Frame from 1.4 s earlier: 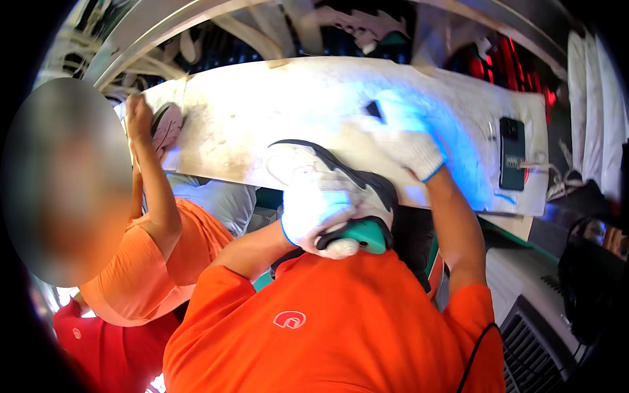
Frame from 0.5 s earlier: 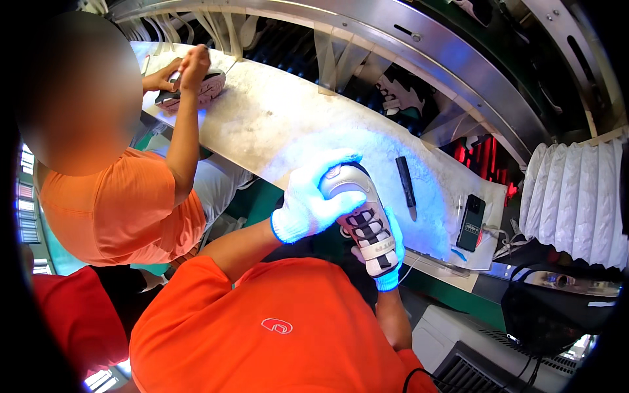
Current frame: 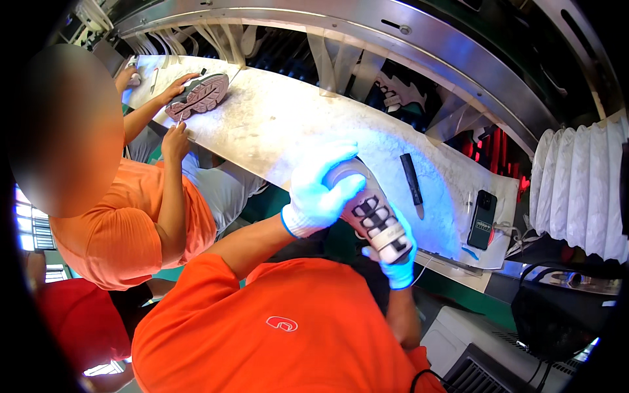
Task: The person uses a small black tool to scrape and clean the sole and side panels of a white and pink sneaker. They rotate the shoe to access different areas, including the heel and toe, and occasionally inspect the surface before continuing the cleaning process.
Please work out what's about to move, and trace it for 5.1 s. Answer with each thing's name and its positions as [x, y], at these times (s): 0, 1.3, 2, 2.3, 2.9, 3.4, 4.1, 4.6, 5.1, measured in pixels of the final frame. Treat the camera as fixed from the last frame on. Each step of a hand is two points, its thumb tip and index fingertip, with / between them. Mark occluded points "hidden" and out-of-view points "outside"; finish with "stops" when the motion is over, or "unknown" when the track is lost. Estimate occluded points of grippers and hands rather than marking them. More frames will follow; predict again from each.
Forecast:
white and pink sneaker: [371, 209] [376, 214] [366, 199] [367, 199] [337, 198] [348, 219] [351, 222] [322, 189] [351, 187]
black-handled scraping knife: [412, 184] [412, 184] hidden hidden [407, 166] [385, 239] [392, 244] [377, 180] [409, 177]
left hand: [354, 179]/[351, 151] [315, 200]/[337, 174] [315, 160]/[324, 163] [329, 135]/[333, 153] [333, 252]/[330, 200] [351, 285]/[351, 246] [350, 288]/[354, 254] [274, 200]/[297, 178] [312, 216]/[322, 164]
right hand: [363, 249]/[388, 213] [410, 233]/[427, 202] [396, 206]/[407, 187] [399, 202]/[410, 184] [399, 172]/[420, 161] [428, 184]/[413, 197] [419, 192]/[407, 219] [368, 164]/[367, 172] [387, 175]/[394, 179]

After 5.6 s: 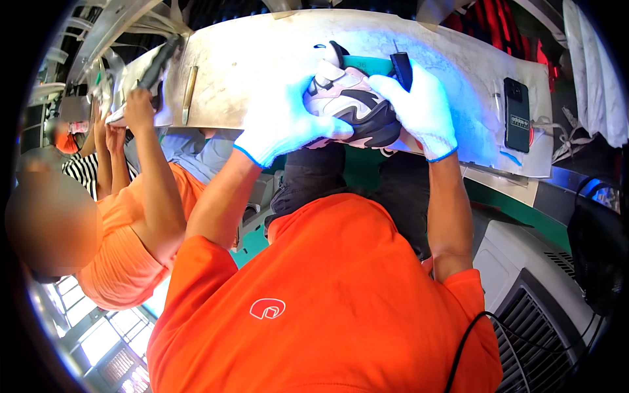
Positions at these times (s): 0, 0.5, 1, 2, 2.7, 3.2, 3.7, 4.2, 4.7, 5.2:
white and pink sneaker: [352, 101] [357, 97] [353, 79] [351, 107] hidden hidden hidden hidden hidden hidden
black-handled scraping knife: [403, 77] [438, 110] [406, 140] [455, 114] [455, 114] [455, 114] [455, 114] [455, 114] hidden hidden
white and pink sneaker: outside outside outside outside outside outside outside [279, 43] [323, 123] [305, 132]
left hand: [344, 131]/[326, 83] [356, 107]/[328, 60] [334, 116]/[326, 60] [333, 138]/[324, 91] [318, 101]/[304, 88] [269, 15]/[253, 3] [297, 11]/[294, 7] [281, 84]/[277, 78] [304, 155]/[253, 104] [328, 136]/[299, 57]
right hand: [373, 79]/[387, 77] [438, 72]/[426, 76] [388, 131]/[394, 128] [373, 123]/[373, 92] unknown

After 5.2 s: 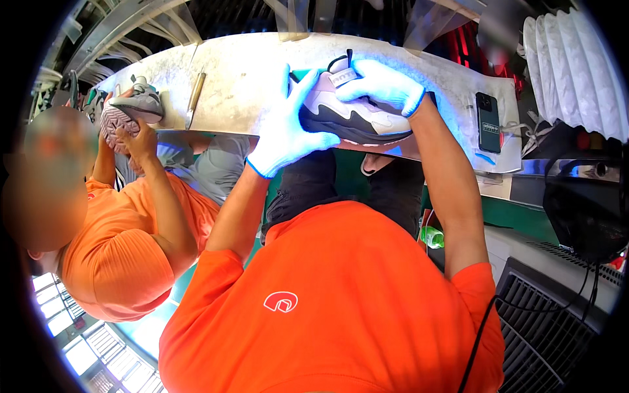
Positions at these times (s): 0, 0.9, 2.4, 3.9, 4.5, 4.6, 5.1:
black-handled scraping knife: hidden [431, 104] [343, 103] [346, 90] [448, 123] stops
white and pink sneaker: [352, 108] [348, 105] [332, 104] [338, 98] [353, 95] [350, 95] [375, 88]
left hand: [332, 140]/[313, 71] [336, 134]/[321, 73] [331, 123]/[314, 80] [320, 108]/[312, 79] [344, 90]/[339, 50] [381, 108]/[386, 68] [345, 118]/[342, 61]
right hand: [338, 96]/[329, 85] [418, 88]/[442, 75] [394, 45]/[403, 49] [385, 26]/[397, 33] [443, 94]/[453, 91] [441, 95]/[452, 92] [423, 76]/[404, 68]

